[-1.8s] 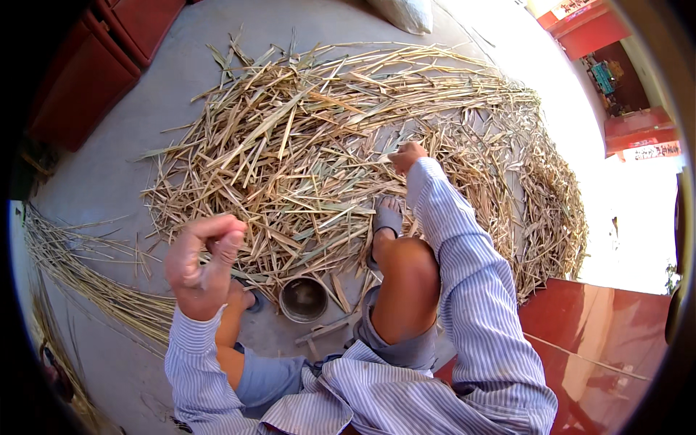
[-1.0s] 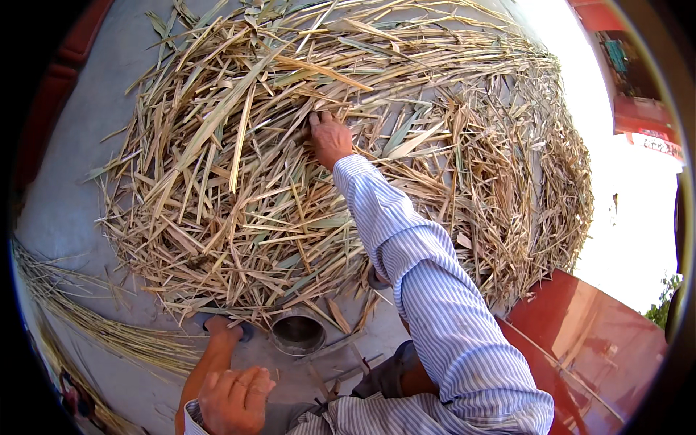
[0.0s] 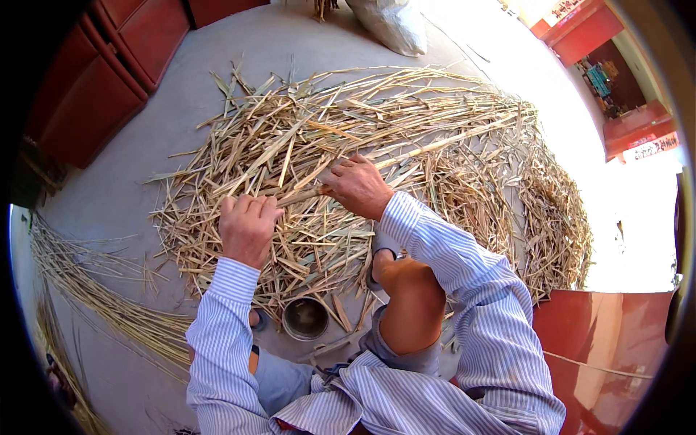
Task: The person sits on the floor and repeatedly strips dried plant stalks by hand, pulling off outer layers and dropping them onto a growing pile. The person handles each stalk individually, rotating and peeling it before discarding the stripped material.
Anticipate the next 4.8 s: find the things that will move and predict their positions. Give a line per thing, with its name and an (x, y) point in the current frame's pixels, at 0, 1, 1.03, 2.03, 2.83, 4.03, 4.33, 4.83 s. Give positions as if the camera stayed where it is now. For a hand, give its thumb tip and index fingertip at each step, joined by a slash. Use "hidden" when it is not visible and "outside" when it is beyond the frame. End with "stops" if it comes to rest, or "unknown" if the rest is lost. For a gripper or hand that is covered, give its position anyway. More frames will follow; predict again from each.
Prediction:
long dried reed stalk: (381, 165) (340, 175) (339, 176) (322, 170) (315, 178) (319, 167) (335, 159) (309, 177)
left hand: (280, 213)/(271, 199) (266, 212)/(252, 212) (258, 207)/(245, 209) (200, 190)/(190, 189) (191, 182)/(182, 189) (237, 194)/(223, 187) (241, 207)/(229, 202) (278, 201)/(266, 193)
right hand: (328, 191)/(332, 184) (327, 173)/(329, 178) (327, 172)/(329, 177) (327, 157)/(330, 170) (320, 166)/(318, 172) (311, 161)/(308, 168) (350, 142)/(344, 153) (325, 158)/(319, 171)

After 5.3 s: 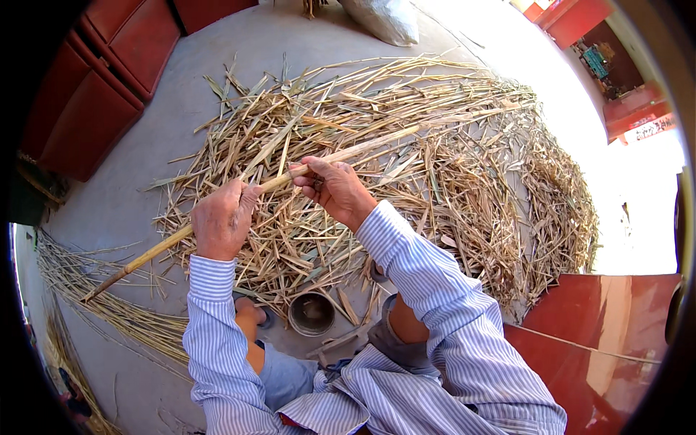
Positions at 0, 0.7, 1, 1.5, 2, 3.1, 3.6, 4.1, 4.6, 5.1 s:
long dried reed stalk: (313, 166) (322, 160) (328, 157) (331, 154) (309, 147) (309, 168) (289, 174) (318, 160) (298, 172) (305, 169)
dried leaf sheath strip: hidden hidden hidden (403, 127) (428, 139) hidden hidden hidden hidden hidden
left hand: (261, 193)/(244, 198) (279, 192)/(259, 189) (269, 193)/(248, 202) (258, 202)/(251, 217) (272, 179)/(255, 187) (274, 184)/(264, 180) (284, 195)/(266, 184) (256, 189)/(245, 188) (276, 187)/(257, 194) (267, 191)/(250, 206)
right hand: (312, 158)/(302, 163) (337, 140)/(324, 155) (351, 134)/(338, 148) (351, 136)/(333, 138) (410, 130)/(393, 136) (366, 132)/(364, 149) (357, 134)/(357, 147) (352, 139)/(343, 154) (350, 140)/(335, 153) (341, 139)/(327, 152)

